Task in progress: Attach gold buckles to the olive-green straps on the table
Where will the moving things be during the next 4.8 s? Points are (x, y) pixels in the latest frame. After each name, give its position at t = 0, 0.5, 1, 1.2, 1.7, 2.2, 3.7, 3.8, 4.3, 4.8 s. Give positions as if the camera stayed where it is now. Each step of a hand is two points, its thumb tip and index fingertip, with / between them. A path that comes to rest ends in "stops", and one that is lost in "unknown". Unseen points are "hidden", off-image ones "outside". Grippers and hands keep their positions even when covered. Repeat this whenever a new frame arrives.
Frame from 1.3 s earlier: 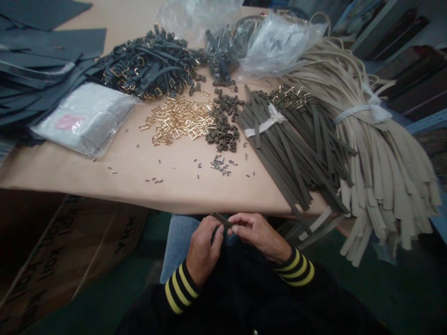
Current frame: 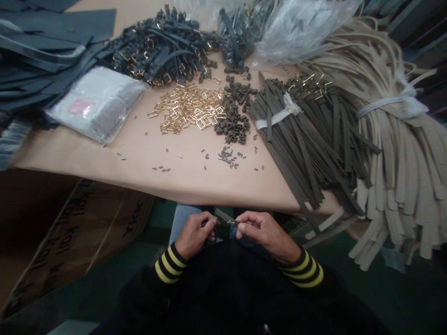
olive-green strap: (228, 220) (229, 217) (228, 213) (244, 185) (246, 173) (242, 192) (245, 175) (245, 174) (248, 173) (262, 183)
olive-green keeper loop: hidden hidden hidden hidden (226, 132) (232, 188) hidden hidden hidden (266, 190)
gold buckle: hidden hidden hidden hidden hidden hidden hidden (200, 117) (201, 120) (247, 188)
left hand: (218, 219)/(220, 224) (224, 211)/(225, 226) (225, 205)/(224, 220) (214, 161)/(218, 164) (228, 137)/(230, 141) (237, 187)/(234, 191) (203, 124)/(206, 125) (202, 123)/(205, 124) (201, 134)/(206, 134) (253, 186)/(245, 191)
right hand: (237, 228)/(234, 230) (234, 221)/(233, 225) (231, 211)/(234, 220) (243, 187)/(245, 199) (248, 173)/(247, 184) (247, 194)/(247, 203) (248, 177)/(248, 186) (248, 177)/(248, 186) (251, 178)/(251, 183) (251, 189)/(250, 194)

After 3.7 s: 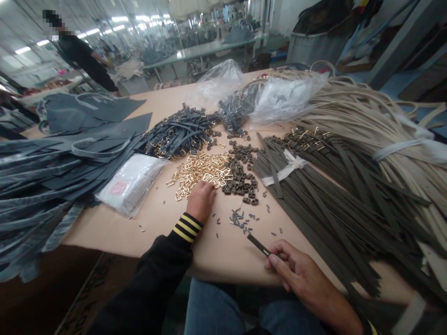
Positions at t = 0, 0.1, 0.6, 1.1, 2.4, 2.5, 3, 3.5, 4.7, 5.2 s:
olive-green strap: (263, 248) (262, 248) (266, 245) (284, 265) (286, 296) (286, 300) (286, 318) outside (283, 322) (279, 313)
olive-green keeper loop: hidden hidden hidden (291, 277) (297, 309) (297, 314) hidden hidden hidden hidden
gold buckle: hidden (211, 183) (212, 187) (267, 273) (278, 315) (279, 320) (273, 314) (277, 330) (279, 320) (275, 311)
left hand: (214, 191)/(216, 190) (213, 188)/(216, 188) (213, 200)/(218, 199) (273, 272)/(266, 275) (284, 313)/(278, 315) (284, 314)/(277, 318) (272, 308)/(269, 314) (276, 325)/(276, 332) (278, 318)/(276, 323) (271, 317)/(271, 322)
right hand: (266, 255)/(269, 262) (266, 255)/(269, 263) (271, 254)/(272, 258) (271, 276)/(273, 281) (281, 314)/(289, 324) (283, 320)/(290, 327) (295, 318)/(298, 333) outside (287, 327)/(290, 328) (280, 319)/(285, 323)

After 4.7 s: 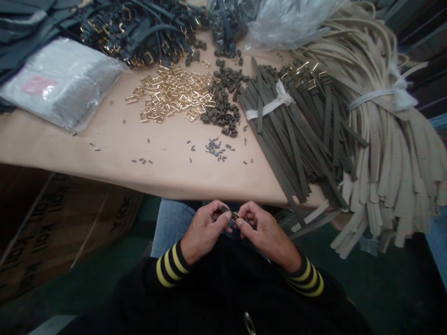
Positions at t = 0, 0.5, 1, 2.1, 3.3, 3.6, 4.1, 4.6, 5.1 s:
olive-green strap: (236, 217) (235, 213) (231, 214) (231, 225) (244, 224) (243, 229) (241, 227) (238, 224) (240, 224)
gold buckle: (234, 216) (232, 212) (232, 215) (232, 225) (237, 229) (232, 231) (230, 229) (228, 223) (229, 224)
left hand: (233, 213)/(231, 217) (228, 215)/(228, 217) (231, 209)/(224, 211) (229, 216)/(221, 217) (227, 228)/(239, 230) (230, 228)/(231, 233) (230, 230)/(226, 230) (226, 224)/(226, 227) (226, 220)/(226, 217)
right hand: (238, 220)/(240, 220) (235, 217)/(237, 218) (233, 218)/(237, 220) (233, 226)/(231, 227) (236, 228)/(228, 223) (233, 232)/(225, 227) (234, 231)/(225, 228) (232, 226)/(232, 225) (235, 231)/(235, 231)

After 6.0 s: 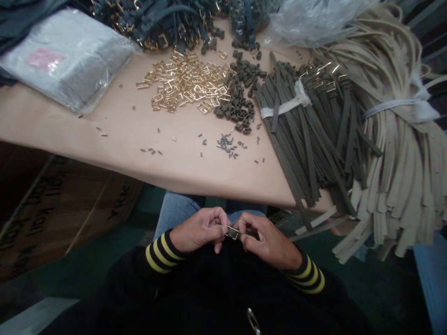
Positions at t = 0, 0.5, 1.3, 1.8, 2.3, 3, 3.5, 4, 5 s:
olive-green strap: (248, 230) (248, 229) (245, 198) (245, 203) (239, 208) (236, 213) (243, 212) (248, 222) (248, 224)
gold buckle: (233, 233) (229, 230) (217, 199) (218, 203) (227, 208) (228, 215) (226, 213) (222, 216) (227, 223)
olive-green keeper loop: hidden hidden (244, 127) (245, 148) (240, 205) (233, 211) (235, 211) (238, 220) (236, 222)
left hand: (234, 231)/(225, 229) (239, 234)/(225, 224) (226, 197)/(220, 207) (225, 199)/(219, 208) (231, 203)/(226, 212) (231, 205)/(234, 217) (237, 214)/(237, 213) (236, 215)/(232, 221) (236, 227)/(237, 224)
right hand: (243, 238)/(246, 240) (246, 235)/(246, 237) (251, 132)/(244, 131) (243, 157)/(242, 153) (239, 213)/(239, 209) (234, 213)/(238, 212) (234, 213)/(237, 212) (245, 224)/(246, 229) (243, 226)/(246, 237)

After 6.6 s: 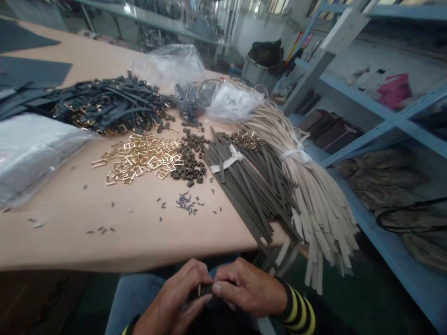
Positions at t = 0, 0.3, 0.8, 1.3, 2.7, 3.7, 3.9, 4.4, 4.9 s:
olive-green strap: (211, 289) (264, 180) (261, 161) hidden hidden hidden hidden hidden hidden
gold buckle: (200, 290) (244, 154) (246, 137) hidden hidden hidden hidden hidden hidden
olive-green strap: (221, 163) (221, 163) (221, 163) (216, 146) (194, 289) (199, 288) (195, 290) (197, 281) (193, 281)
left hand: (204, 293)/(212, 285) (198, 233)/(202, 215) (199, 228)/(205, 220) (199, 227)/(206, 221) (173, 270)/(171, 286) (180, 276)/(181, 293) (187, 278)/(182, 305) (189, 293)/(194, 287) (193, 299)/(196, 308)
right hand: (216, 288)/(229, 304) (244, 179)/(242, 186) (248, 145)/(247, 147) (216, 145)/(216, 147) (202, 302)/(205, 297) (203, 294)/(204, 312) (198, 302)/(197, 306) (196, 293)/(195, 292) (195, 285)/(194, 288)

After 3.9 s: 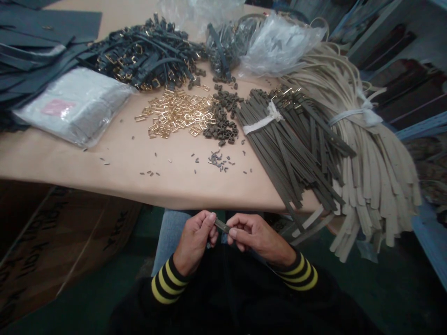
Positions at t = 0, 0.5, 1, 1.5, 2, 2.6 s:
olive-green strap: (224, 227) (225, 221) (223, 221) (220, 222) (226, 230) (232, 196)
left hand: (219, 215)/(215, 233) (220, 227)/(225, 223) (224, 231)/(226, 237) (213, 212)/(216, 218) (219, 215)/(218, 222) (215, 153)/(217, 155)
right hand: (228, 233)/(227, 236) (226, 227)/(225, 227) (225, 223)/(223, 225) (224, 223)/(219, 227) (234, 229)/(224, 231) (232, 194)/(234, 206)

